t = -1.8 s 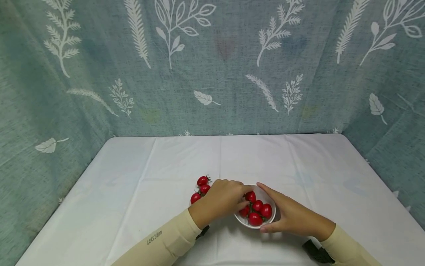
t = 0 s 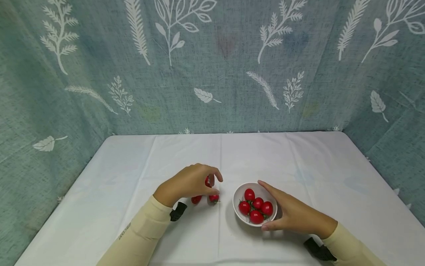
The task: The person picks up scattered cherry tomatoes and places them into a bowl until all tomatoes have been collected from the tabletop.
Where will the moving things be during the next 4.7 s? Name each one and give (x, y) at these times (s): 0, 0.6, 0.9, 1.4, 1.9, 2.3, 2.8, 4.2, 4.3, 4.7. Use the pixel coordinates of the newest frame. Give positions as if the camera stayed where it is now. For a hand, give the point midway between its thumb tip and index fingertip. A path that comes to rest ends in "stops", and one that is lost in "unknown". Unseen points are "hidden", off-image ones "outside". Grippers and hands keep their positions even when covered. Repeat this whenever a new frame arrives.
red cherry tomato: (214, 197) (214, 197) (215, 198) (217, 199) (217, 200) (220, 196) (226, 188) (239, 198) stops
left hand: (212, 188) (207, 197) (208, 199) (209, 202) (209, 203) (212, 198) (218, 189) (232, 198) stops

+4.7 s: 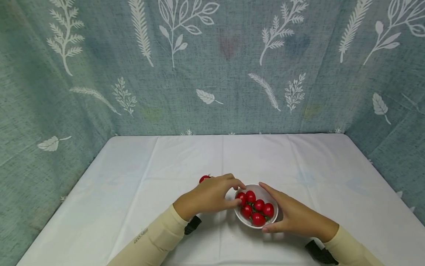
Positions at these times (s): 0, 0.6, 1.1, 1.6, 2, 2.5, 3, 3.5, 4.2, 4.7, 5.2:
red cherry tomato: (205, 180) (205, 180) (205, 180) (205, 180) (205, 179) (205, 179) (206, 176) (212, 174) (228, 182) (243, 192) (252, 201)
left hand: (235, 196) (211, 180) (200, 179) (198, 181) (197, 181) (198, 181) (199, 179) (205, 176) (220, 183) (235, 193) (244, 203)

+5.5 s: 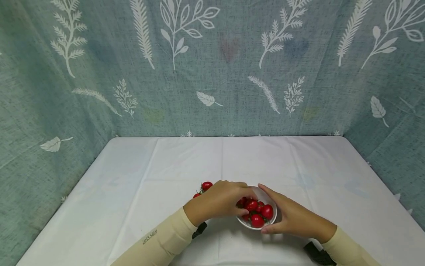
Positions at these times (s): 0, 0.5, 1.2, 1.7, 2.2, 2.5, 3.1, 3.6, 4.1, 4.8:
red cherry tomato: (197, 196) (197, 196) (197, 196) (197, 196) (198, 201) (198, 201) (199, 201) (205, 199) (222, 196) (249, 198)
left hand: (244, 208) (244, 208) (212, 194) (192, 199) (192, 201) (193, 203) (194, 202) (198, 201) (217, 198) (242, 199)

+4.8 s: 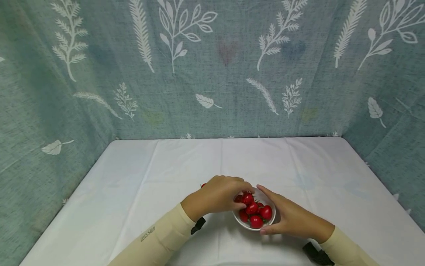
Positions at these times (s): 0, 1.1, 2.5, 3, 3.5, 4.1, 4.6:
red cherry tomato: (204, 185) hidden (206, 187) (213, 188) (231, 195) (247, 207) (248, 212)
left hand: (241, 200) (227, 188) (199, 189) (207, 191) (224, 195) (237, 208) (238, 211)

